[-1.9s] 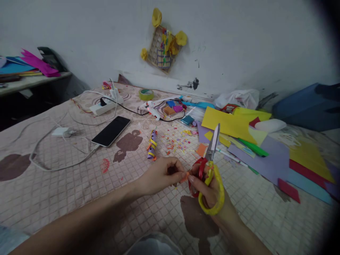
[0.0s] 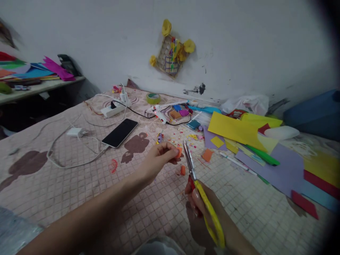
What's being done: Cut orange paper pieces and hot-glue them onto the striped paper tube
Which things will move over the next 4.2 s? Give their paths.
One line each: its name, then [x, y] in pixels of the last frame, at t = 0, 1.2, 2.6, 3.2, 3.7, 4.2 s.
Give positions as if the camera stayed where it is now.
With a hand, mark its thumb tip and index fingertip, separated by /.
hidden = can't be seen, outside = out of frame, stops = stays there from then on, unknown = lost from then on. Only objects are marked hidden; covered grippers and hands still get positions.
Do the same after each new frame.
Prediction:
scissors with yellow and red handles: [195, 183] [194, 183] [194, 183] [194, 181] [213, 172] [212, 172]
small orange paper piece: [178, 152] [180, 154] [179, 153] [179, 152] [190, 174] [191, 183]
left hand: [181, 151]/[178, 155] [182, 152]/[179, 156] [180, 151]/[179, 155] [179, 150]/[178, 154] [193, 171]/[188, 175] [195, 175]/[192, 174]
right hand: [189, 191]/[188, 199] [186, 194]/[189, 199] [186, 194]/[189, 201] [187, 190]/[193, 202] [196, 180]/[199, 181] [195, 183]/[200, 182]

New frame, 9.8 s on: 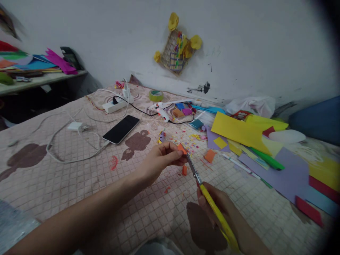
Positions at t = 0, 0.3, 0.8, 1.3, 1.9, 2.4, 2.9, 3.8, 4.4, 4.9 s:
scissors with yellow and red handles: [201, 185] [201, 185] [201, 185] [201, 184] [201, 186] [202, 186] [203, 186] [224, 168] [224, 167] [222, 168]
small orange paper piece: [182, 149] [181, 150] [182, 151] [181, 151] [181, 155] [180, 153] [178, 152] [180, 174] hidden hidden
left hand: [184, 152]/[181, 154] [184, 154]/[180, 155] [185, 156]/[180, 156] [183, 151]/[180, 154] [183, 155]/[180, 158] [183, 155]/[180, 157] [182, 152]/[178, 155] [179, 170]/[179, 173] [186, 169]/[185, 166] [187, 168]/[186, 168]
right hand: [194, 198]/[201, 205] [195, 199]/[200, 204] [195, 200]/[200, 205] [196, 199]/[202, 206] [196, 199]/[200, 205] [196, 197]/[202, 206] [198, 200]/[203, 208] [215, 173]/[219, 179] [214, 173]/[218, 178] [211, 176]/[215, 179]

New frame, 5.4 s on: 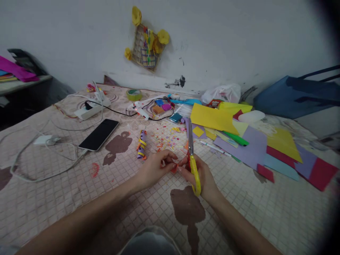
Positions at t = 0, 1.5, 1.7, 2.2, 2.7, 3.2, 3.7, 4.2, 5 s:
scissors with yellow and red handles: [192, 158] [192, 159] [196, 158] [187, 163] [179, 169] stops
small orange paper piece: [175, 168] [174, 171] [174, 164] [168, 147] [161, 144] stops
left hand: [175, 165]/[177, 162] [177, 169]/[174, 175] [175, 165]/[172, 170] [171, 145]/[168, 150] [165, 142]/[163, 147] stops
right hand: [177, 170]/[182, 166] [176, 166]/[182, 167] [181, 163]/[185, 165] [182, 170]/[181, 176] [174, 179]/[179, 182] [174, 178]/[179, 183] [172, 178]/[179, 183] [170, 177]/[179, 183] [172, 180]/[180, 184]

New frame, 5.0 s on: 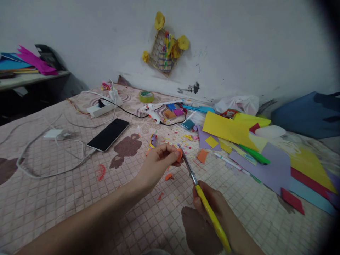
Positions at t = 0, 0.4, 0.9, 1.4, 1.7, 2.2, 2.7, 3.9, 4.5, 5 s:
scissors with yellow and red handles: [197, 186] [197, 186] [207, 180] [217, 173] [217, 173] [219, 174] [214, 174] [195, 187] stops
small orange paper piece: [180, 155] [179, 153] [185, 165] [194, 180] [189, 173] [192, 182] [192, 184] [180, 156] stops
left hand: [183, 152]/[181, 157] [181, 151]/[179, 155] [188, 162]/[185, 165] [194, 179]/[199, 179] [193, 174]/[190, 177] [195, 183]/[192, 180] [195, 184]/[192, 182] [183, 155]/[177, 159] stops
right hand: [189, 198]/[197, 203] [188, 198]/[195, 204] [194, 187]/[198, 193] [201, 179]/[201, 183] [200, 179]/[201, 183] [198, 180]/[201, 180] [195, 181]/[199, 181] [186, 197]/[191, 205] [185, 198]/[192, 205] [186, 198]/[194, 206]

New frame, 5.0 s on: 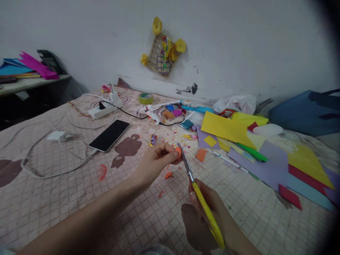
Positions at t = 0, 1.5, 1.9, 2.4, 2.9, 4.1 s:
scissors with yellow and red handles: [194, 183] [198, 182] [200, 179] [197, 179] [194, 183] [192, 183]
left hand: [181, 153]/[177, 157] [180, 153]/[177, 156] [184, 157]/[179, 161] [184, 159]/[180, 161] [180, 153]/[176, 156] [178, 152]/[175, 156]
right hand: [185, 194]/[193, 201] [192, 189]/[193, 199] [196, 184]/[188, 193] [193, 187]/[190, 196] [189, 191]/[190, 201] [184, 192]/[191, 200]

